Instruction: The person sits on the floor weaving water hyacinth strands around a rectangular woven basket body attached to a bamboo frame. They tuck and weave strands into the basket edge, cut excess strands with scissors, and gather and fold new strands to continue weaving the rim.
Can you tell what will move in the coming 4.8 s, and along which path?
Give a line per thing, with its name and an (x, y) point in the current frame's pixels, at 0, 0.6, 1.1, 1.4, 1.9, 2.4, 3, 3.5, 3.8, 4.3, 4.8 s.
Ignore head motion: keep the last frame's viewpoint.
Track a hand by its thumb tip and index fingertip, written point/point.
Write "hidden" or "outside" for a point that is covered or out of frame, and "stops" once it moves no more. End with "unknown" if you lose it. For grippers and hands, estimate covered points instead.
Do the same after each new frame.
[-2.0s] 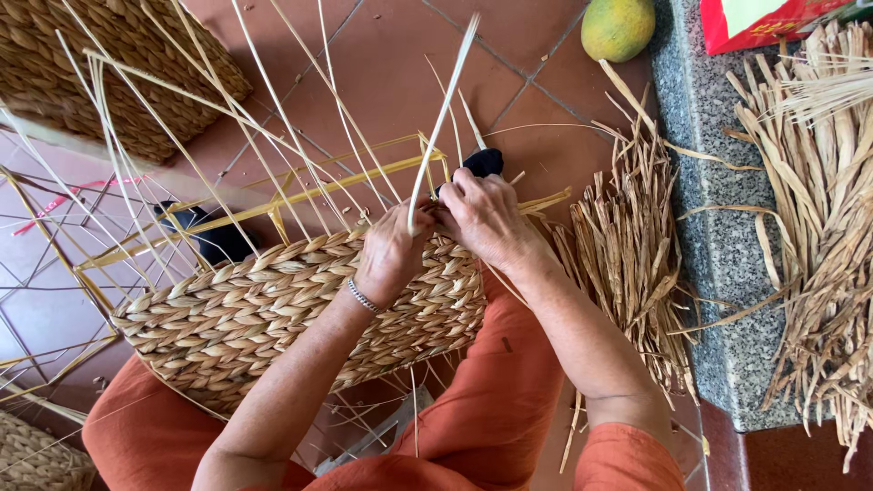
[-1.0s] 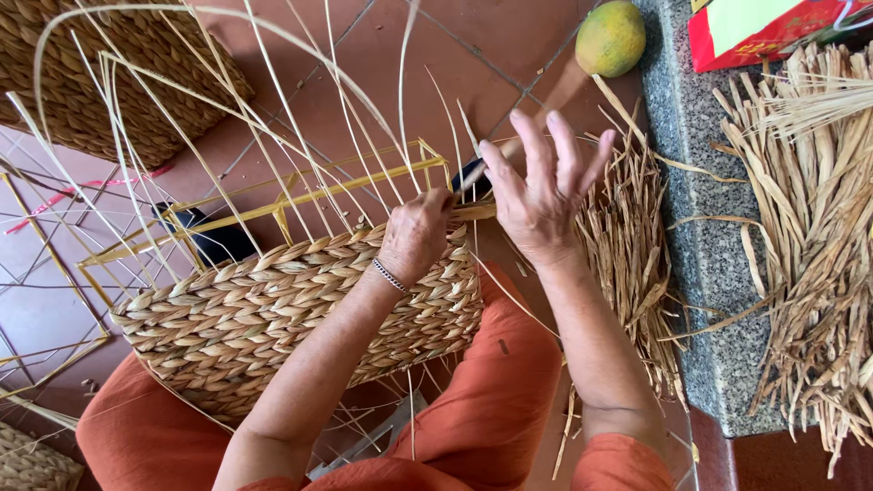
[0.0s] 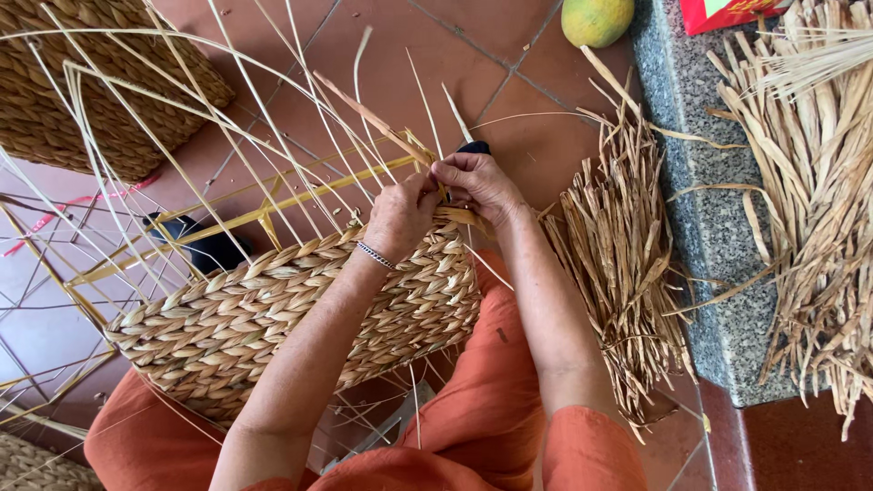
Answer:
woven basket on yellow frame: (293, 303) (293, 301) (293, 299) (293, 296) (300, 294) (305, 293) (299, 295) (307, 321) (304, 316) (332, 302) (356, 294)
short thin pale strip: (532, 113) (532, 113) (532, 113) (532, 113) (532, 113) (532, 113) (532, 113) (532, 113) (532, 113) (532, 113) (534, 150)
brown water hyacinth strand: (375, 123) (403, 153) (448, 181) (503, 171) (422, 115) (385, 149) (381, 156) (330, 224) (310, 217) (321, 237) (363, 241)
flat golden water hyacinth strand: (461, 215) (461, 215) (461, 215) (461, 215) (470, 219) (513, 184) (494, 185) (503, 188) (506, 174) (498, 199) (498, 199)
left hand: (436, 193)/(430, 189) (436, 195)/(434, 195) (434, 201)/(429, 199) (441, 202)/(435, 197) (446, 202)/(444, 192) (442, 209)/(435, 202) (447, 213)/(440, 202) (412, 211)/(420, 202) (394, 206)/(408, 206) (402, 234)/(414, 222) (408, 247)/(419, 232)
right hand: (436, 164)/(435, 171) (458, 169)/(454, 171) (465, 158)/(460, 164) (514, 149)/(515, 137) (448, 221)/(459, 205) (474, 205)/(488, 206) (459, 230)/(464, 226) (431, 206)/(430, 197) (434, 195)/(431, 197) (550, 167)/(554, 138) (554, 171)/(554, 160)

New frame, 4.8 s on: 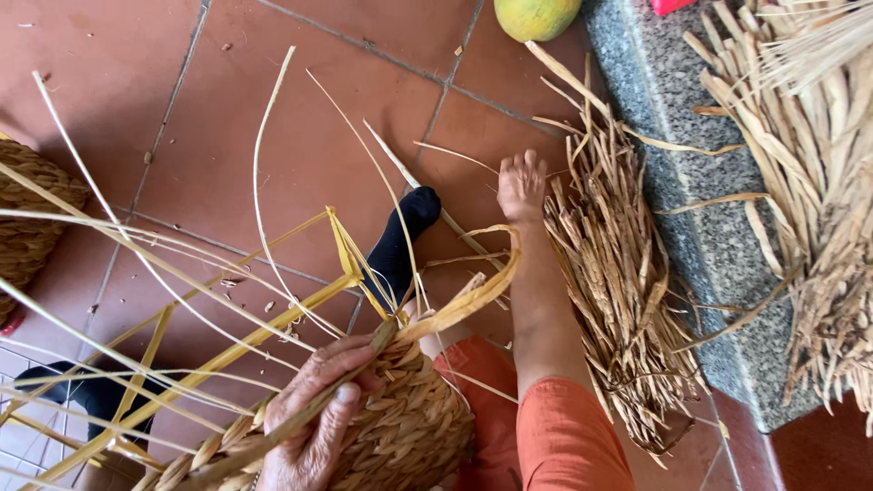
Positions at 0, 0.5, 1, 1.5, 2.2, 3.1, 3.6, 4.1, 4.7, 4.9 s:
woven basket on yellow frame: (307, 430) (274, 430) (222, 404) stops
short thin pale strip: (484, 165) (673, 154) (577, 343) (457, 326) (438, 363) (332, 445) (256, 486) (314, 415) (236, 400) (269, 377)
dark metal scissors: hidden hidden outside (548, 482) (521, 444) (577, 466) stops
brown water hyacinth strand: (286, 430) (250, 404) (421, 254) stops
left hand: (356, 384)/(367, 350) (347, 358)/(337, 316) (462, 401)/(464, 379) (386, 410)/(391, 405) (370, 457)/(375, 449) (363, 437)/(358, 425) (349, 415)/(345, 399) (351, 438)/(349, 412) (271, 413)/(283, 390) (301, 400)/(308, 382)
right hand: (510, 174)/(508, 161) (621, 157)/(621, 154) (507, 342)/(512, 334) (492, 357)/(488, 348) (516, 410)/(528, 408) (565, 389)/(574, 372) (545, 288)/(562, 268) (416, 260)/(409, 253) (330, 234)/(326, 221) (361, 207)/(354, 192)

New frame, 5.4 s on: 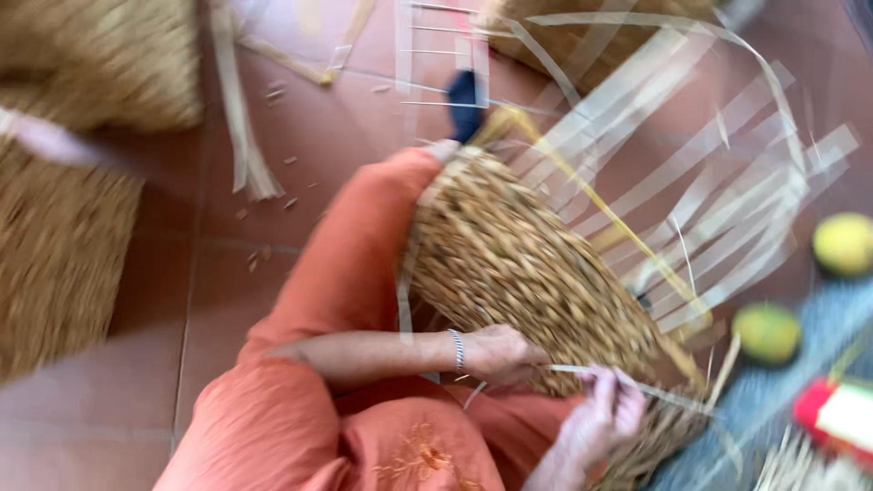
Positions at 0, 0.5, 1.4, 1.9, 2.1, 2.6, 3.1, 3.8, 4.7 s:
short thin pale strip: (634, 386) (571, 396) (478, 339) (513, 358) (515, 350) (532, 344) (680, 440) (731, 453) (744, 411)
left hand: (533, 374)/(537, 369) (505, 399)/(512, 396) (431, 363)/(437, 358) (455, 374)/(466, 374) (453, 367)/(464, 369) (472, 366)/(481, 365) (626, 479)/(628, 478) outside outside/(697, 490)
right hand: (607, 372)/(620, 370) outside/(651, 487) outside outside outside outside outside outside outside

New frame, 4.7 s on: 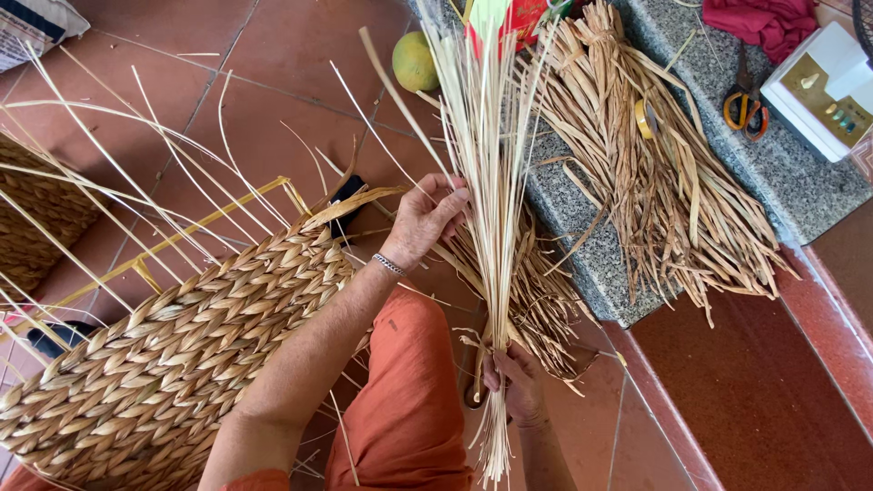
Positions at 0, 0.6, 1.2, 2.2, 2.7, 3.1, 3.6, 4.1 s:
short thin pale strip: (375, 134) (358, 154) (386, 126) (386, 125) (337, 144) (322, 140) hidden hidden
left hand: (460, 192)/(460, 190) (446, 201)/(455, 201) (446, 204)/(421, 180) (440, 210)/(428, 197) (436, 204)/(422, 192) (434, 208)/(439, 208) (430, 213)/(443, 211) (421, 208)/(420, 211)

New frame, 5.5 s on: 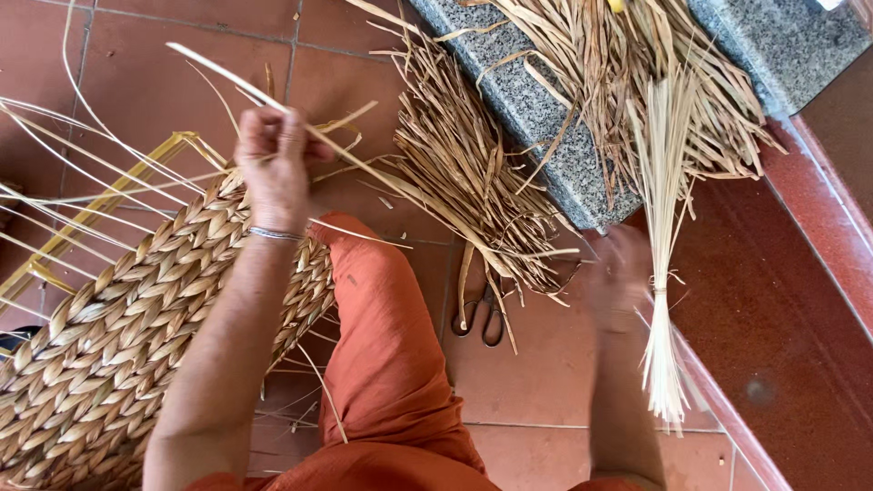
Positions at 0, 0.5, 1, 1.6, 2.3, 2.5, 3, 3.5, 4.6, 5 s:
woven basket on yellow frame: (150, 334) (150, 334) (150, 334) (160, 337) (160, 333) (161, 333) (163, 339) (162, 332) (164, 334) (169, 333)
long thin pale strip: (307, 130) (394, 196) (504, 169) (419, 151) (292, 146) (201, 74) (154, 87) (167, 96) (141, 88) (159, 94)
brown water hyacinth strand: hidden hidden hidden (274, 96) (270, 104) (269, 106) (266, 112) (277, 59) (196, 120) (249, 175)
flat golden water hyacinth strand: (334, 125) (334, 125) (334, 125) (334, 125) (346, 60) (366, 69) (285, 143) (285, 143) (285, 143) (279, 118)
left hand: (294, 110)/(292, 117) (369, 154)/(385, 156) (443, 272)/(444, 252) (273, 168)/(272, 151) (303, 111)/(303, 66) (310, 105)/(304, 61) (244, 120)/(247, 112) (264, 130)/(260, 131) (249, 154)/(250, 159) (235, 165)/(238, 157)
right hand: (604, 244)/(613, 227) (588, 275)/(579, 271) (517, 215)/(514, 196) (439, 141)/(429, 130) (298, 159)/(299, 146) (275, 159)/(276, 151) (261, 180)/(252, 162) (258, 191)/(254, 172) (274, 181)/(273, 169) (259, 155)/(252, 157)

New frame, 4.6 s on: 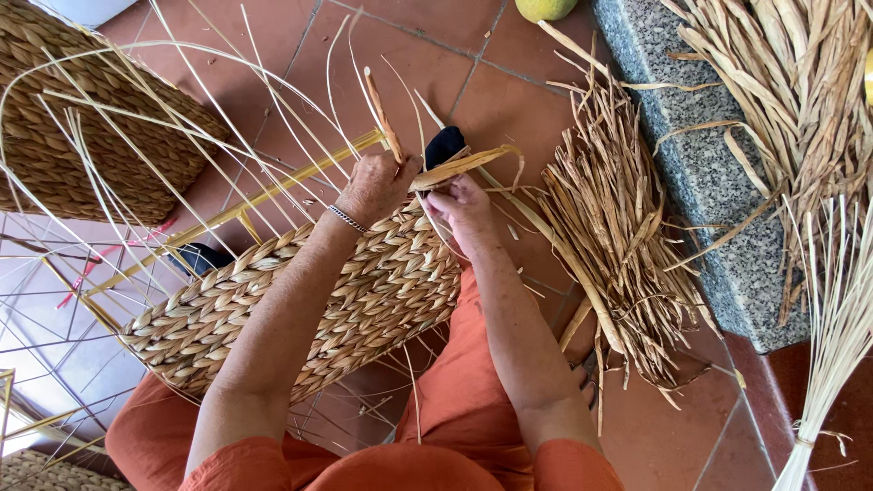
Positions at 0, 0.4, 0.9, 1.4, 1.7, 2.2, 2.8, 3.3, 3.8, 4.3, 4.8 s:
long thin pale strip: (366, 95) (376, 101) (367, 93) (375, 79) (374, 78) (372, 83) (378, 92) (385, 84) (385, 118) stops
brown water hyacinth strand: (383, 120) (412, 183) (396, 251) (382, 253) (373, 255) (383, 257) (390, 219) (382, 241) (363, 263) (333, 276) (336, 261)
flat golden water hyacinth strand: (464, 164) (465, 143) (432, 122) (386, 144) (380, 148) (378, 151) (331, 197) (272, 238) (291, 248) (307, 243) (287, 246)
left hand: (417, 162)/(414, 165) (406, 172)/(409, 165) (410, 213)/(411, 192) (383, 170)/(378, 147) (388, 168)/(368, 145) (396, 163)/(374, 153) (355, 210)/(372, 205) (241, 290)/(262, 273) (375, 203)/(373, 192) (365, 223)/(363, 208) (366, 210)/(363, 198)
right hand: (429, 191)/(431, 179) (424, 164)/(416, 163) (412, 155)/(418, 161) (408, 140)/(400, 158) (401, 152)/(392, 152) (405, 152)/(392, 166) (406, 155)/(419, 144) (402, 167)/(410, 146) (408, 178)/(416, 158) (598, 253)/(594, 234) (587, 206)/(590, 206)

